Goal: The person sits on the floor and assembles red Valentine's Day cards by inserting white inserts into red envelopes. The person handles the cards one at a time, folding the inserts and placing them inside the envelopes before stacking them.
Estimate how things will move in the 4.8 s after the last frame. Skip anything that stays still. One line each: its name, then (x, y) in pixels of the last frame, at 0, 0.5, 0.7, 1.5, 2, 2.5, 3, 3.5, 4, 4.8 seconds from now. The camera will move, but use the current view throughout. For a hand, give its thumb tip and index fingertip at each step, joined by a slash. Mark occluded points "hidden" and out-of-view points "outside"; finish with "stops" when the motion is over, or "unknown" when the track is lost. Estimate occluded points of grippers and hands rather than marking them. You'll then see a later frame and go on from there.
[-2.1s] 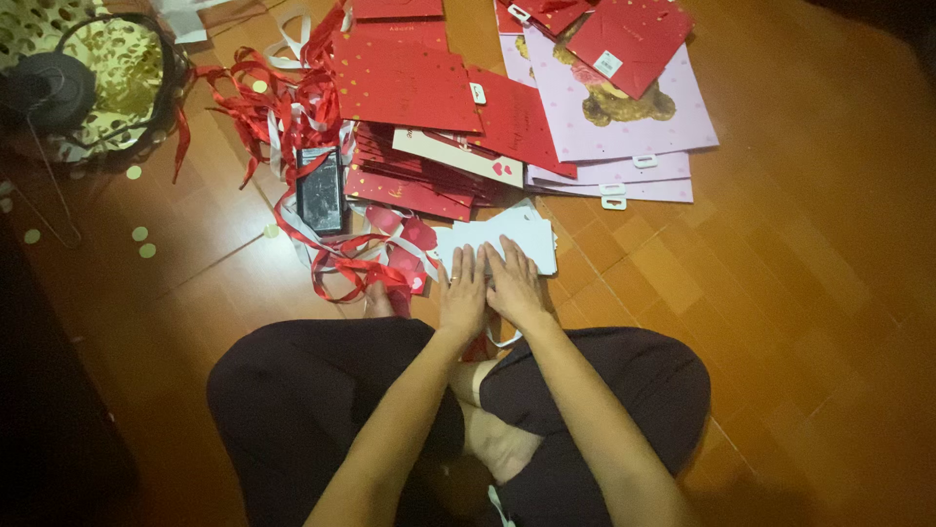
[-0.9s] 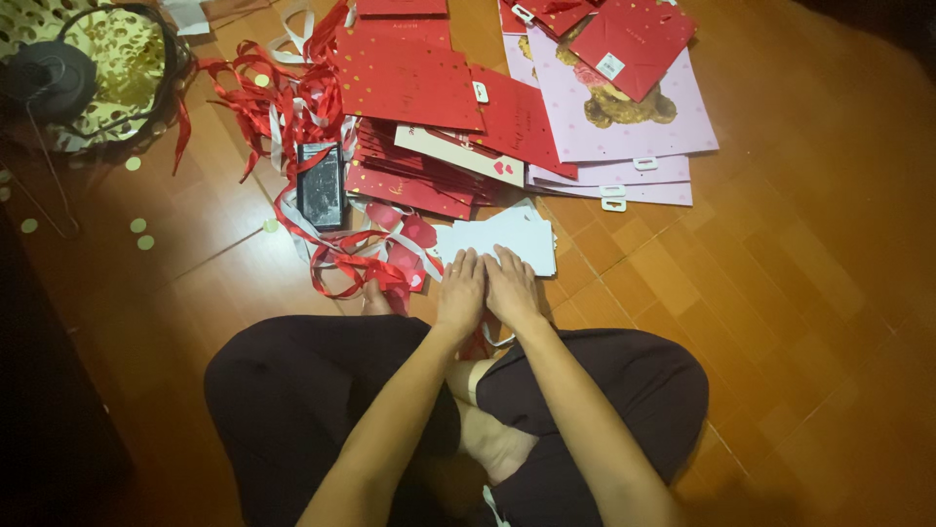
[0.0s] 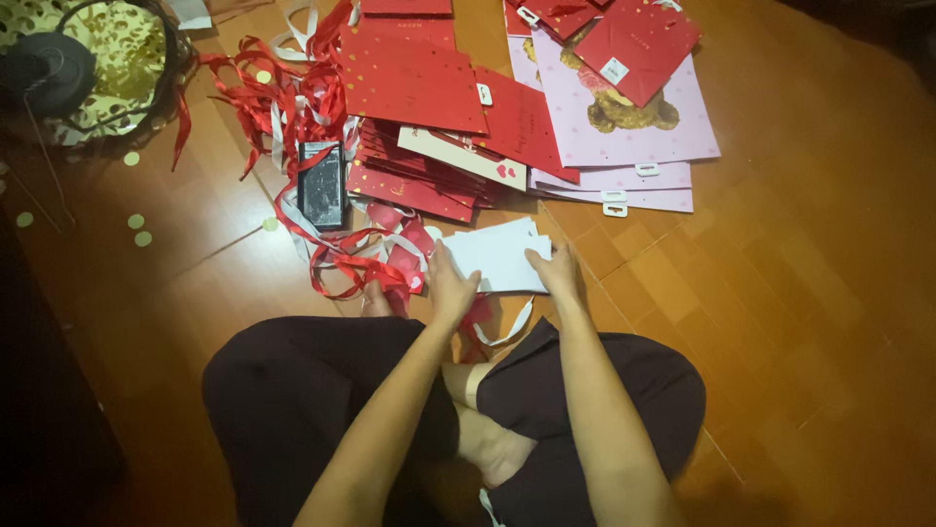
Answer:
stack of white card inserts: (497, 258) (492, 253) (481, 258) (477, 220) (480, 271) stops
red gift bag with gold hearts: (414, 83) (414, 83) (414, 83) (415, 77) (469, 180) (498, 184) (527, 213) (467, 234) (503, 271) (457, 245)
left hand: (479, 274)/(434, 239) (429, 230)/(415, 212) (420, 222)/(412, 205) (453, 158)/(435, 126) (476, 224)/(473, 214) (494, 238)/(485, 186) (498, 256)/(503, 215) (531, 293)/(540, 268) (516, 302)/(540, 278) (440, 217)/(449, 204)
right hand: (527, 255)/(542, 249) (533, 256)/(542, 238) (518, 263)/(521, 242) (524, 238)/(531, 229) (576, 229)/(557, 213) (526, 257)/(521, 254) (534, 267)/(542, 260) (506, 288)/(514, 268) (497, 307)/(492, 278) (596, 261)/(579, 262)

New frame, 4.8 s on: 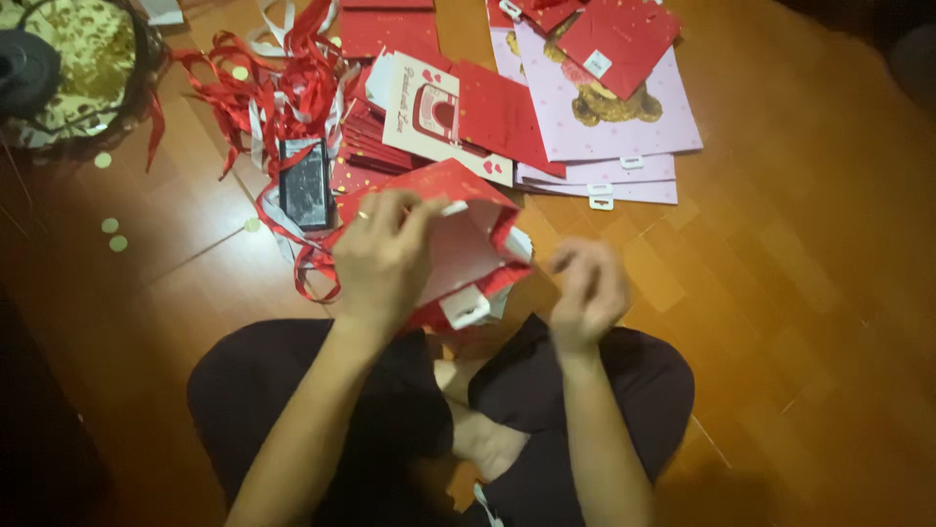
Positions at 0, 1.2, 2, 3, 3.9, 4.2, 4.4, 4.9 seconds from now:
red gift bag with gold hearts: (446, 246) (431, 289) (453, 295) (433, 323) (433, 323) (433, 323) (433, 323) (398, 328)
white card insert: hidden hidden (499, 246) (488, 263) (522, 236) (532, 223) (511, 230) (455, 283)
white card insert: hidden hidden hidden (427, 225) (397, 166) (434, 223) (419, 216) (419, 216)
left hand: (427, 217)/(436, 204) (422, 217)/(432, 201) (465, 239)/(466, 223) (410, 219)/(425, 235) (329, 188)/(333, 184) (405, 208)/(373, 199) (458, 260)/(435, 227) (408, 327)/(393, 256)
right hand: (583, 257)/(566, 258) (472, 288)/(479, 285) (554, 286)/(562, 283) (528, 268)/(525, 252) (564, 261)/(571, 255) (562, 266)/(566, 261) (552, 267)/(560, 261) (537, 313)/(521, 293)

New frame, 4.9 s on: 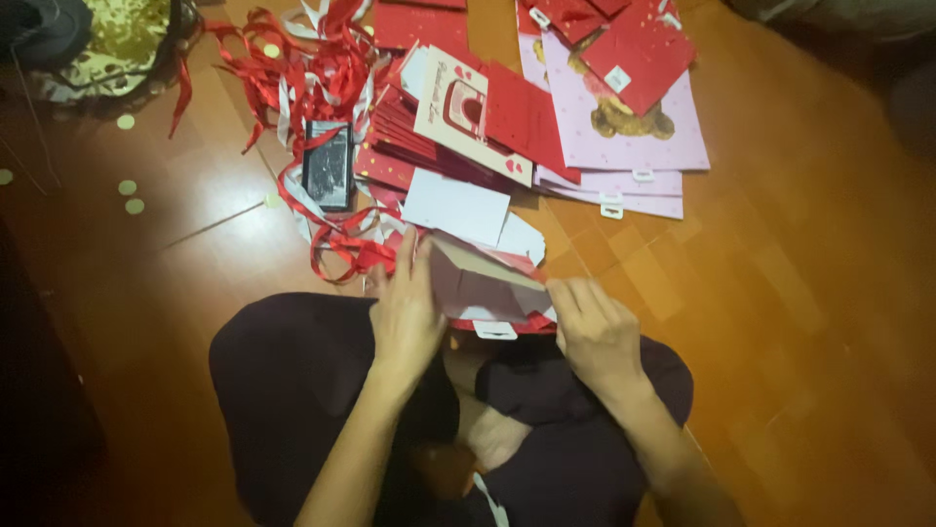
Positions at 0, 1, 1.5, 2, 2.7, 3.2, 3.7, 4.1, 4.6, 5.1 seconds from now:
red gift bag with gold hearts: (483, 293) (528, 288) (536, 279) (531, 291) (516, 275) (538, 257) (515, 245) (557, 237) (634, 255) (634, 255)
left hand: (434, 313)/(426, 243) (457, 310)/(459, 246) (461, 313)/(469, 251) (466, 322)/(471, 258) (458, 287)/(433, 232) (484, 301)/(425, 195) (475, 256)/(457, 223) (473, 241)/(463, 230) (467, 240)/(463, 229) (473, 245)/(471, 234)
right hand: (566, 307)/(554, 286) (529, 284)/(526, 283) (519, 252)/(523, 252) (501, 269)/(508, 254) (469, 284)/(459, 250) (533, 311)/(578, 236) (521, 270)/(526, 249) (585, 245)/(584, 242) (625, 252)/(654, 243) (526, 191)/(527, 178)

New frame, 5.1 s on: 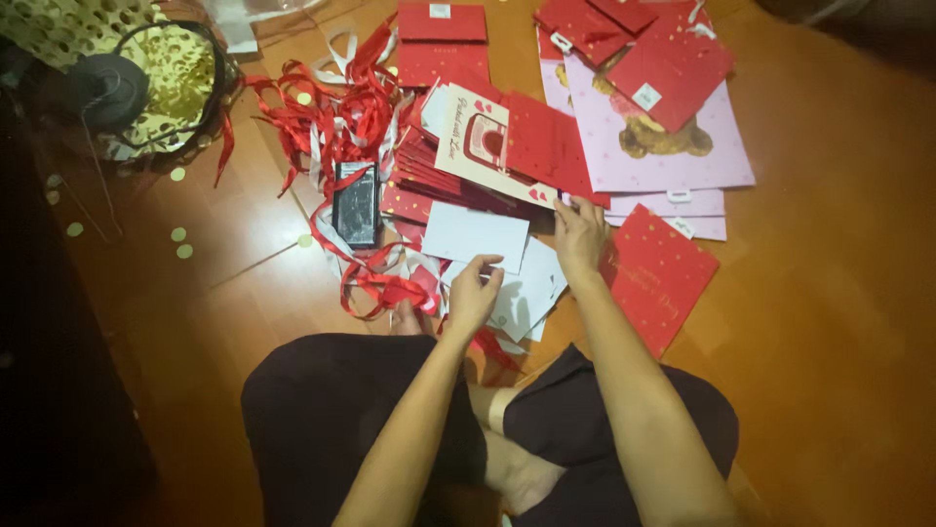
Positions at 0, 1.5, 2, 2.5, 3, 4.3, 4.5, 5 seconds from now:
white card insert: (475, 237) (475, 237) (475, 237) (475, 237) hidden (620, 189) (598, 219) (549, 283)
cream 'Packed with Love' gift bag: (486, 143) (529, 254) (563, 268) (571, 311) (507, 308) (477, 339) (522, 338) (499, 321)
left hand: (500, 269)/(499, 257) (531, 287)/(531, 277) (554, 330)/(568, 300) (592, 398)/(599, 383) (465, 279)/(477, 254) (470, 266)/(476, 255) (527, 263)/(537, 251) (483, 251)/(483, 215)
right hand: (554, 210)/(555, 197) (571, 286)/(575, 276) (513, 306)/(520, 290) (524, 318)/(529, 312) (502, 293)/(501, 286) (673, 235)/(694, 223) (615, 275)/(626, 265) (618, 296)/(615, 276)

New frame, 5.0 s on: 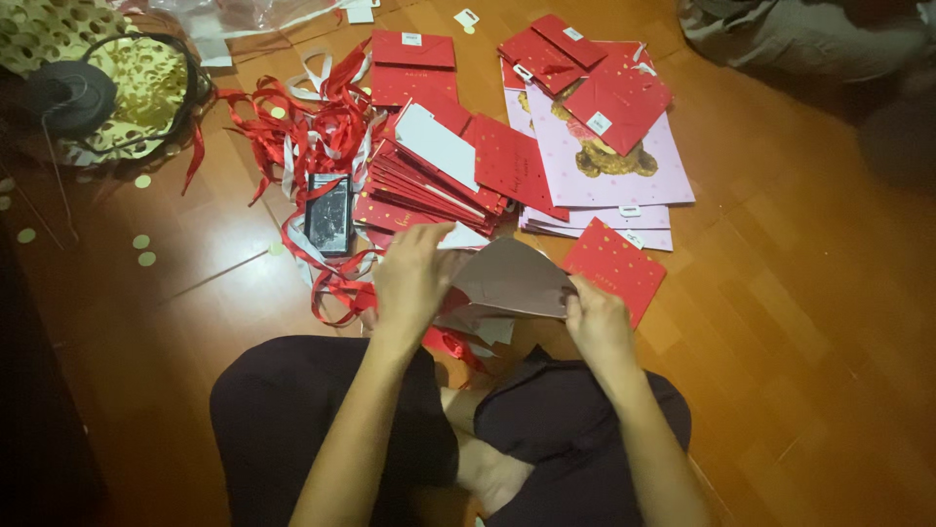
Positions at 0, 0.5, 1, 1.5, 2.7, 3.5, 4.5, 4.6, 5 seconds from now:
cream 'Packed with Love' gift bag: (471, 300) (492, 284) (489, 267) (499, 278) (505, 291) (498, 293) (504, 286) (505, 285) (497, 264)
left hand: (451, 257)/(451, 224) (457, 294)/(456, 248) (418, 292)/(420, 237) (436, 314)/(449, 269) (433, 314)/(443, 276) (432, 320)/(436, 263) (441, 322)/(448, 272) (442, 319)/(447, 270) (442, 278)/(434, 221)
right hand: (572, 298)/(569, 281) (505, 284)/(496, 271) (528, 261)/(533, 258) (517, 259)/(518, 246) (451, 278)/(452, 270) (471, 270)/(472, 262) (459, 285)/(458, 275) (453, 287)/(454, 277) (552, 302)/(604, 244)

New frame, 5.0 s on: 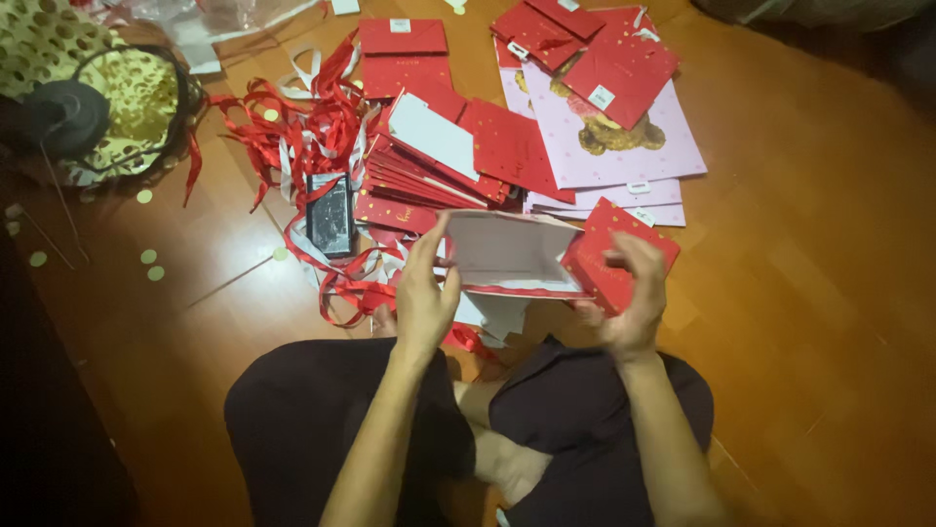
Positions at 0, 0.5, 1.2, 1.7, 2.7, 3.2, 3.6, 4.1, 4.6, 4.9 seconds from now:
cream 'Packed with Love' gift bag: (509, 256) (515, 257) (517, 239) (512, 226) (636, 243) stops
red gift bag with gold hearts: (512, 148) (512, 148) (512, 148) (512, 148) (512, 148) (511, 130) (533, 137) (519, 228) (506, 255) (508, 262)
left hand: (453, 270)/(443, 213) (479, 269)/(462, 200) (484, 261)/(470, 233) (466, 254)/(456, 242) (485, 325)/(494, 272) (495, 316)/(496, 273) (501, 317)/(501, 283) (466, 263)/(434, 236) (504, 336)/(504, 281) (490, 329)/(502, 286)
right hand: (566, 294)/(620, 232) (550, 268)/(553, 242) (536, 267)/(536, 255) (553, 252)/(556, 253) (550, 242)/(555, 225) (522, 212)/(514, 185) (527, 197)/(531, 173) (562, 249)/(562, 227) (542, 270)/(541, 253) (545, 271)/(542, 259)

